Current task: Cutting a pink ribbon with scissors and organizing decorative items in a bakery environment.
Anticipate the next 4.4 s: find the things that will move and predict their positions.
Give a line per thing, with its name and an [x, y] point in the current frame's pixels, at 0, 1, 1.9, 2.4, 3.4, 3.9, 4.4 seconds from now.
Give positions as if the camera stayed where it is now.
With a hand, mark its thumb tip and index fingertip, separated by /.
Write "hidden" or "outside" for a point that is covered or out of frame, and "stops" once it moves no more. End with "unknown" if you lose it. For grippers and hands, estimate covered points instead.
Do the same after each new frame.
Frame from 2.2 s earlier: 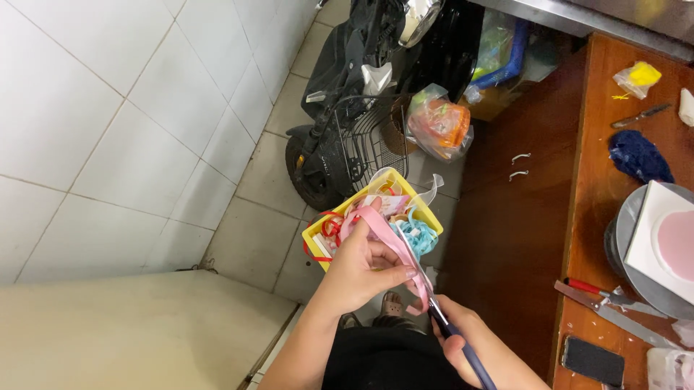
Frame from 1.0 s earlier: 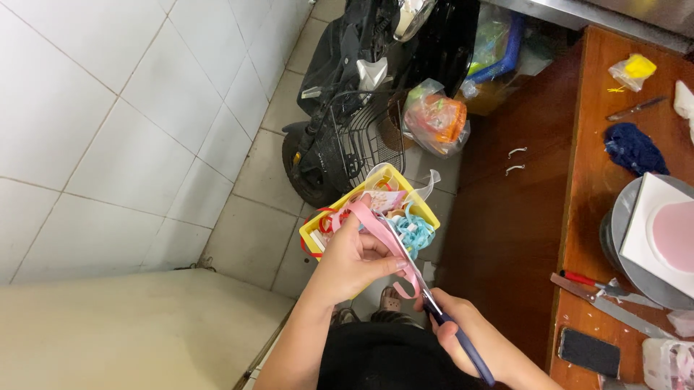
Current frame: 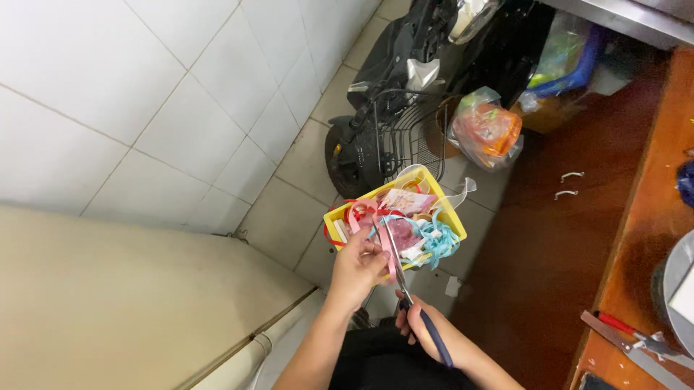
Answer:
navy-handled scissors: [408, 298] [428, 305] stops
pink satin ribbon: [385, 243] [391, 250] [390, 250] [392, 251] [398, 249] stops
left hand: [384, 257]/[372, 229] [396, 270]/[375, 233] [400, 280]/[365, 230] [401, 283]/[367, 229] [402, 274]/[400, 269] stops
right hand: [413, 304]/[392, 298] [440, 318]/[431, 340] [430, 322]/[411, 299] [434, 326]/[416, 320] [432, 325]/[417, 308] [436, 323]/[415, 319] [434, 324]/[412, 316]

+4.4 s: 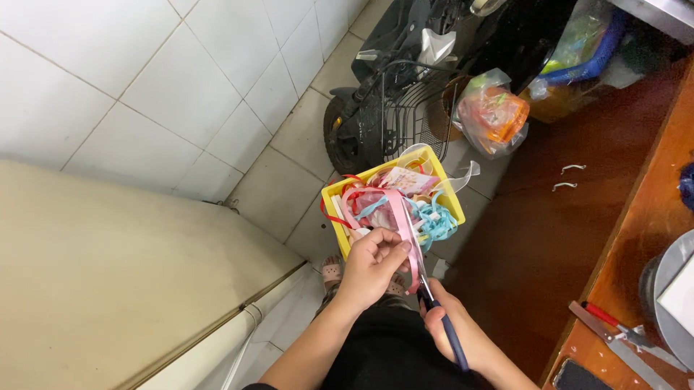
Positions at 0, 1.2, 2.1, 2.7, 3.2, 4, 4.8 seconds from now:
pink satin ribbon: [403, 226] [403, 227] [408, 217] [409, 219] [413, 217] stops
left hand: [404, 249]/[403, 247] [402, 246]/[401, 245] [410, 248]/[409, 248] stops

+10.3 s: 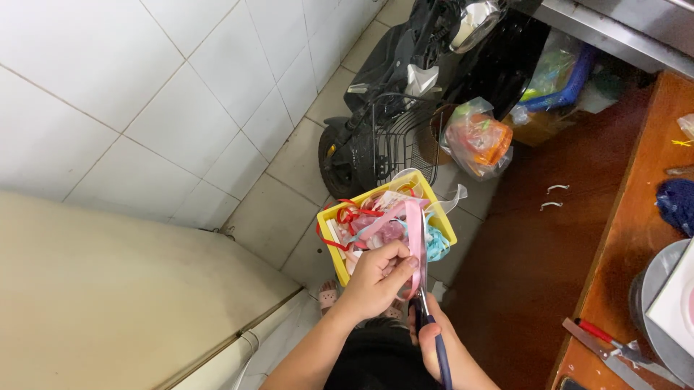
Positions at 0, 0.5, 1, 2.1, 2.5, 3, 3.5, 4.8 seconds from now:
pink satin ribbon: [414, 233] [415, 232] [414, 233] [415, 233] [406, 245] [404, 244] [404, 242] [386, 236]
left hand: [413, 266]/[411, 271] [414, 266]/[411, 271] [415, 266]/[414, 271] [413, 265]/[413, 270] [395, 219]/[400, 208] [393, 228]/[391, 213] [405, 264]/[394, 213] [396, 272]/[372, 202]
right hand: [433, 324]/[404, 296] [434, 323]/[408, 291] [430, 323]/[403, 302] [428, 318]/[402, 313] [429, 332]/[399, 312] [431, 330]/[404, 315] [434, 329]/[406, 303] [429, 319]/[402, 309]

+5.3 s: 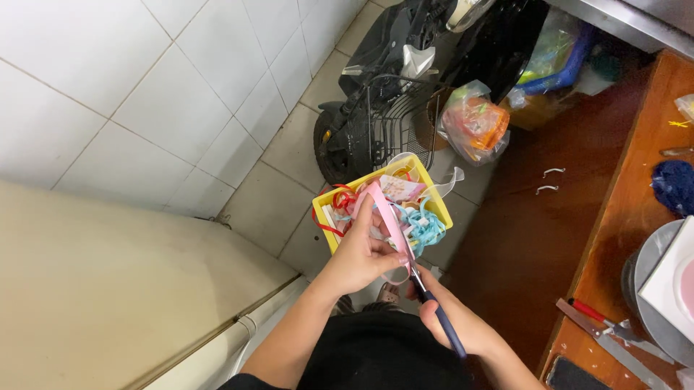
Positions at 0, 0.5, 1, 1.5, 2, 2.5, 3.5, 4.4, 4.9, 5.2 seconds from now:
left hand: [400, 263]/[374, 186] [399, 260]/[374, 183] [399, 257]/[377, 183] [398, 255]/[378, 188] [397, 256]/[380, 188] [400, 257]/[378, 188] [405, 262]/[382, 191] [406, 269]/[390, 200] stops
right hand: [424, 297]/[404, 267] [428, 298]/[408, 298] [431, 301]/[400, 289] [427, 300]/[403, 284] [425, 303]/[406, 289] [427, 304]/[403, 282] [426, 302]/[406, 289] [429, 306]/[407, 295] [422, 305]/[406, 281] [423, 304]/[406, 276]

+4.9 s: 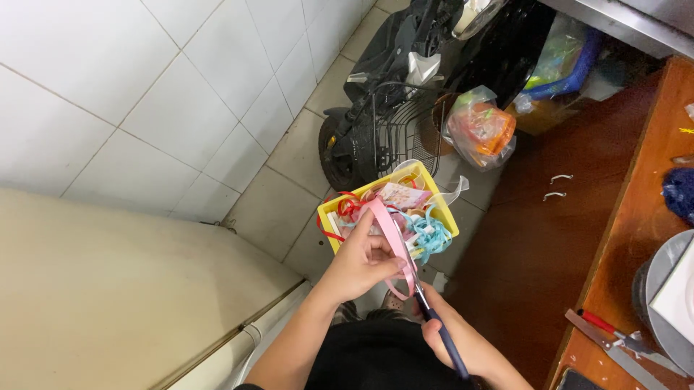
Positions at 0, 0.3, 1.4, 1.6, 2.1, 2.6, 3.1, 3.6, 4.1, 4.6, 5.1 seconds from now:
right hand: [425, 315]/[408, 289] [425, 313]/[408, 285] [430, 313]/[408, 301] [432, 312]/[407, 306] [431, 313]/[406, 291] [430, 316]/[401, 285] [428, 312]/[404, 281] [431, 309]/[409, 311] [425, 316]/[407, 294] [428, 312]/[407, 305] [420, 312]/[404, 290]

